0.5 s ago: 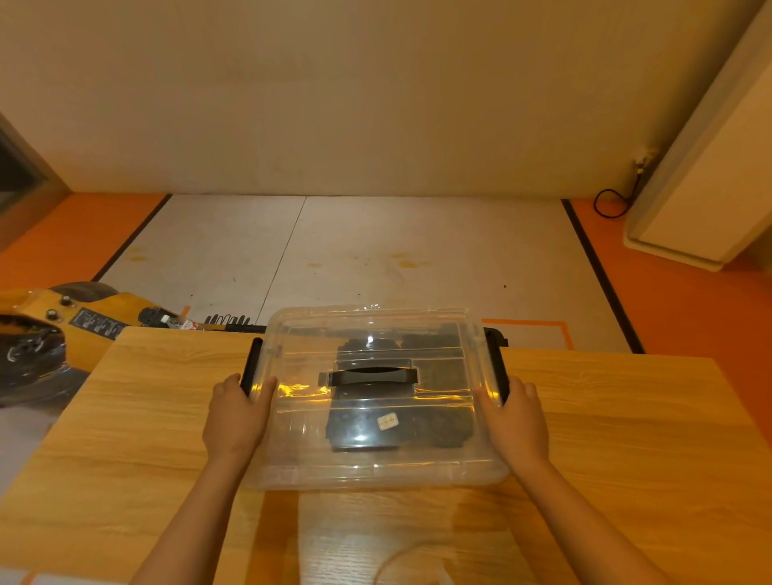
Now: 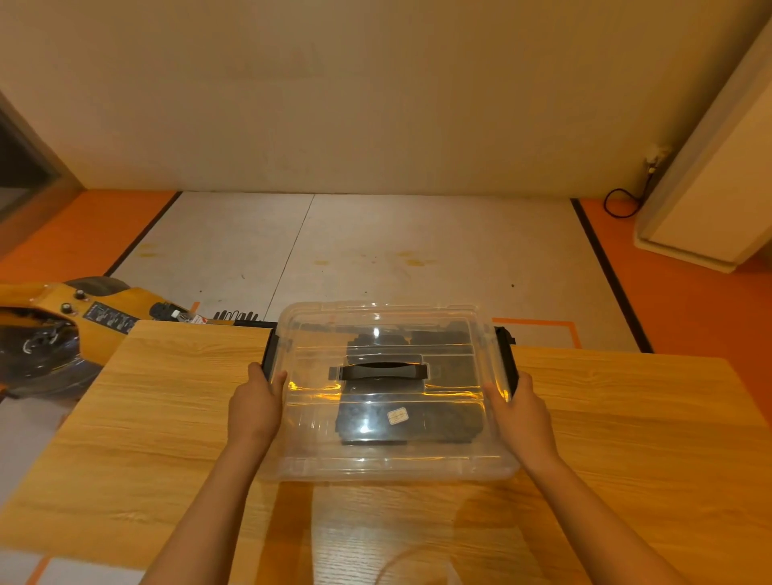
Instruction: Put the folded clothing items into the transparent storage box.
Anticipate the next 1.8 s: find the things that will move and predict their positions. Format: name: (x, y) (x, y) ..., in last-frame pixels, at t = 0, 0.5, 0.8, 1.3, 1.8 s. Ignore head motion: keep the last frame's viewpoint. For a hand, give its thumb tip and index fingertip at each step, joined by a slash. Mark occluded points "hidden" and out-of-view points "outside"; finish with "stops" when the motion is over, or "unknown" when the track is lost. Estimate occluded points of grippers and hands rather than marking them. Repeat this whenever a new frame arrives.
transparent lidded storage box with black handle: (386, 391) (385, 391) (383, 392) (391, 397) (418, 421)
left hand: (279, 372)/(262, 381) (283, 372)/(266, 349) (283, 374)/(268, 349) (292, 366)/(276, 329) (313, 382)/(305, 344)
right hand: (486, 384)/(513, 372) (485, 384)/(513, 372) (486, 386)/(504, 370) (492, 371)/(512, 334) (525, 402)/(550, 364)

